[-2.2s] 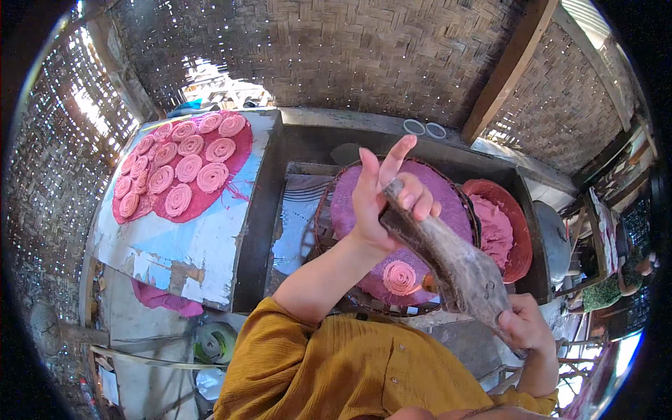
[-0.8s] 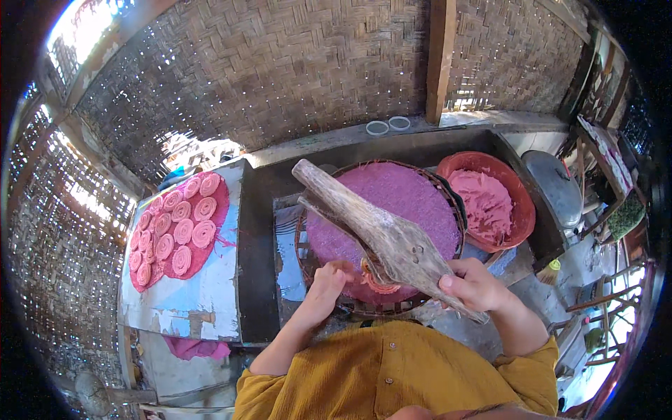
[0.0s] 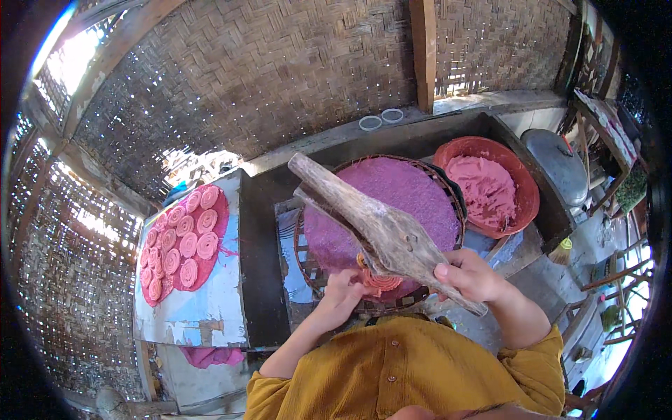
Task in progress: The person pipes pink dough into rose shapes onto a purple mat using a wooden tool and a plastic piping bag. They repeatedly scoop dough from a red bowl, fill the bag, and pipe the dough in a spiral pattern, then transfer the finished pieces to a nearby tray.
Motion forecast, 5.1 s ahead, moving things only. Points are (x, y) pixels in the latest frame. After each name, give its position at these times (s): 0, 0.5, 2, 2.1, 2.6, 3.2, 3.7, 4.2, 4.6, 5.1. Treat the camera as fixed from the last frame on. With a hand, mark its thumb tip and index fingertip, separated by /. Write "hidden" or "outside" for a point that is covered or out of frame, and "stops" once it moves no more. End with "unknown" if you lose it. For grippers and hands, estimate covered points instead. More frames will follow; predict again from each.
wooden press handle with white plunger: (391, 236) (408, 228) (352, 213) (350, 217) (344, 212) (327, 224) (341, 211) (315, 222) (317, 212) (312, 229)
wooden press handle with brass nozzle: (355, 236) (375, 232) (342, 234) (341, 237) (331, 232) (307, 243) (296, 232) (286, 222) (280, 216) (271, 233)
left hand: (362, 288)/(364, 275) (389, 301)/(384, 284) (259, 191)/(282, 166) (258, 193)/(280, 169) (234, 190)/(255, 163) (209, 198)/(228, 169) (223, 181)/(243, 156) (205, 187)/(222, 169) (245, 215)/(276, 201) (279, 253)/(301, 253)
right hand: (434, 268)/(427, 281) (451, 263)/(439, 277) (384, 217)/(399, 241) (382, 220)/(400, 242) (390, 222)/(417, 233) (387, 238)/(408, 243) (401, 231)/(428, 228) (366, 240)/(391, 235) (361, 239)/(379, 241) (354, 251)/(368, 252)

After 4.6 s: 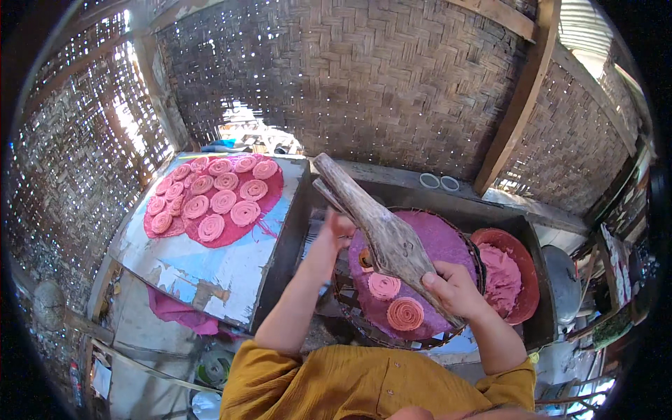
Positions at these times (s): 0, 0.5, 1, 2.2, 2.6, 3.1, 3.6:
wooden press handle with white plunger: (391, 239) (379, 251) (412, 250) (437, 254) (426, 248) (510, 245) (499, 390)
wooden press handle with brass nozzle: (355, 226) (341, 237) (379, 230) (410, 239) (400, 243) (458, 284) (460, 353)
left hand: (322, 208)/(353, 211) (330, 257)/(345, 266) (367, 279)/(369, 287) (390, 306)/(390, 280) (415, 278)/(420, 242) (458, 294)/(459, 284) (434, 342)/(443, 332)
right hand: (422, 277)/(426, 285) (411, 285)/(412, 290) (441, 289)/(434, 290) (460, 295)/(448, 298) (451, 297)/(438, 298) (472, 300)/(496, 265) (518, 383)/(563, 345)

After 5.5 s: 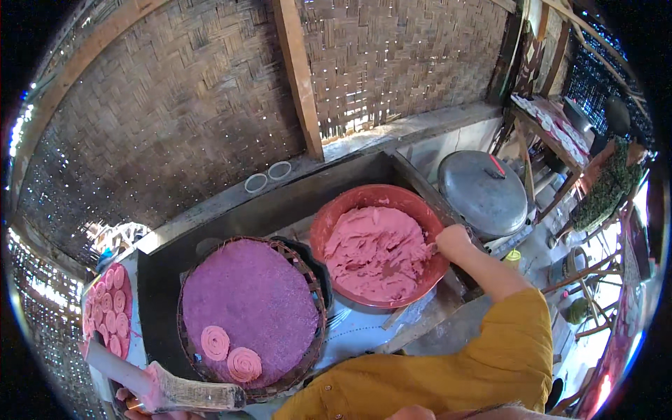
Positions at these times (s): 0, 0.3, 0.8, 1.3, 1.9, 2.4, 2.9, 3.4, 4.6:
wooden press handle with white plunger: (173, 391) (177, 394) outside (170, 372) (200, 413) (192, 417) outside (131, 340) (148, 244)
wooden press handle with brass nozzle: (116, 386) (117, 389) outside (206, 401) (159, 376) (183, 386) (152, 376) (167, 363) (206, 296)
flat dough spatula: (430, 249) (421, 259) (398, 267) (253, 353) outside (187, 410) (189, 376) (189, 362) (285, 257)
left hand: (133, 419)/(117, 397) (127, 412)/(115, 394) outside/(130, 419) (212, 401)/(194, 369) (175, 373)/(166, 349) (187, 384)/(171, 357) (169, 377)/(154, 343) (174, 373)/(157, 349) (217, 288)/(186, 243)
right hand: (442, 246)/(446, 245) (430, 260)/(436, 257) (411, 268)/(402, 274) (280, 359)/(263, 329) outside (209, 404)/(190, 414) (226, 381)/(206, 378) (204, 375)/(217, 347) (324, 291)/(342, 281)

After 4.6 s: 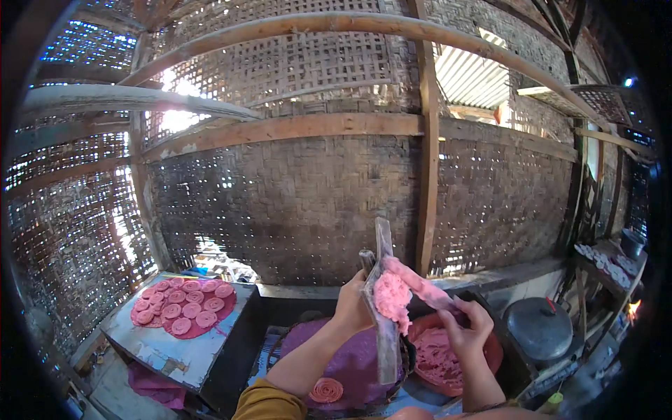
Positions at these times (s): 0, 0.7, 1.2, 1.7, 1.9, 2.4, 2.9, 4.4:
wooden press handle with white plunger: (368, 265) (360, 267) (374, 345) (342, 335) (361, 345) (390, 314) (361, 338) (388, 323)
wooden press handle with brass nozzle: (384, 302) (376, 303) (357, 309) (285, 282) (305, 296) (321, 349) (344, 360) (368, 349)
flat dough spatula: (433, 294) (419, 318) (419, 306) hidden hidden hidden hidden hidden
left hand: (395, 299)/(391, 272) (369, 281)/(381, 272) (388, 318)/(389, 302) (306, 303)/(311, 289) (323, 323)/(327, 307) (334, 371)/(344, 345) (348, 382)/(354, 357) (346, 299)/(350, 281)
right hand: (443, 316)/(455, 309) (426, 333)/(438, 320) (435, 325)/(443, 315) (454, 350)/(466, 329) (426, 340)/(370, 347) (387, 356)/(400, 309) (370, 394)/(367, 353) (418, 365)/(403, 364)

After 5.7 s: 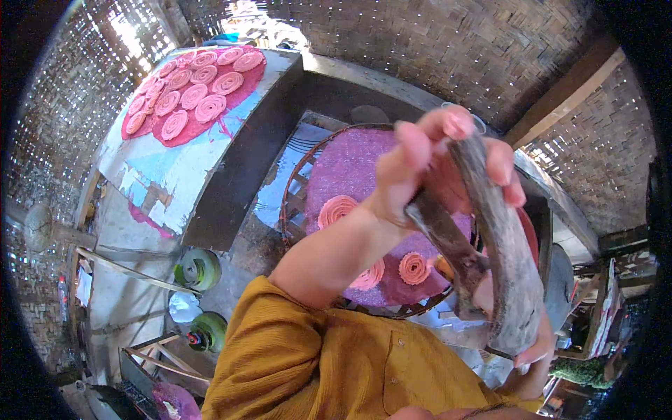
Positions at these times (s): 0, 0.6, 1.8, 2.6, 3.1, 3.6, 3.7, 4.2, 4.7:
wooden press handle with white plunger: (506, 247) (501, 257) (480, 219) (505, 221) (475, 214) (467, 190) (456, 183) (439, 191) (434, 183)
wooden press handle with brass nozzle: (462, 262) (460, 260) (431, 230) (461, 239) (449, 242) (428, 214) (422, 208) (410, 212) (399, 197)
left hand: (383, 134)/(450, 127) (377, 142)/(443, 141) (380, 285)/(388, 278) (401, 289)/(410, 259) (400, 129)/(445, 110) (366, 72)/(410, 75) (352, 77)/(395, 80) (350, 91)/(366, 99) (324, 72)/(345, 80)
right hand: (521, 358)/(498, 303) (517, 365)/(497, 310) (490, 343)/(469, 283) (505, 344)/(485, 284) (504, 336)/(464, 285) (500, 246)/(467, 229) (489, 235)/(464, 227) (480, 238)/(454, 230) (485, 259)/(463, 242)

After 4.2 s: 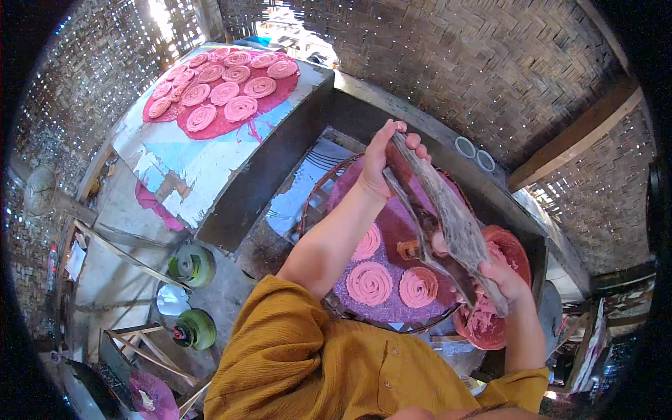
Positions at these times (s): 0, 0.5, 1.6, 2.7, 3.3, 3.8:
wooden press handle with white plunger: (454, 220) (453, 212) (461, 216) (470, 240) (491, 241) (505, 245)
wooden press handle with brass nozzle: (425, 236) (421, 221) (411, 191) (443, 224) (466, 234) (482, 243)
left hand: (385, 117)/(399, 128) (371, 97)/(390, 109) (358, 65)/(377, 78) (424, 234)/(422, 238) (423, 234)/(411, 233) (402, 266)/(413, 221)
right hand: (485, 265)/(459, 257) (488, 284)/(468, 268) (481, 296)/(473, 274) (484, 307)/(474, 295) (495, 303)/(484, 295) (510, 312)/(489, 297)

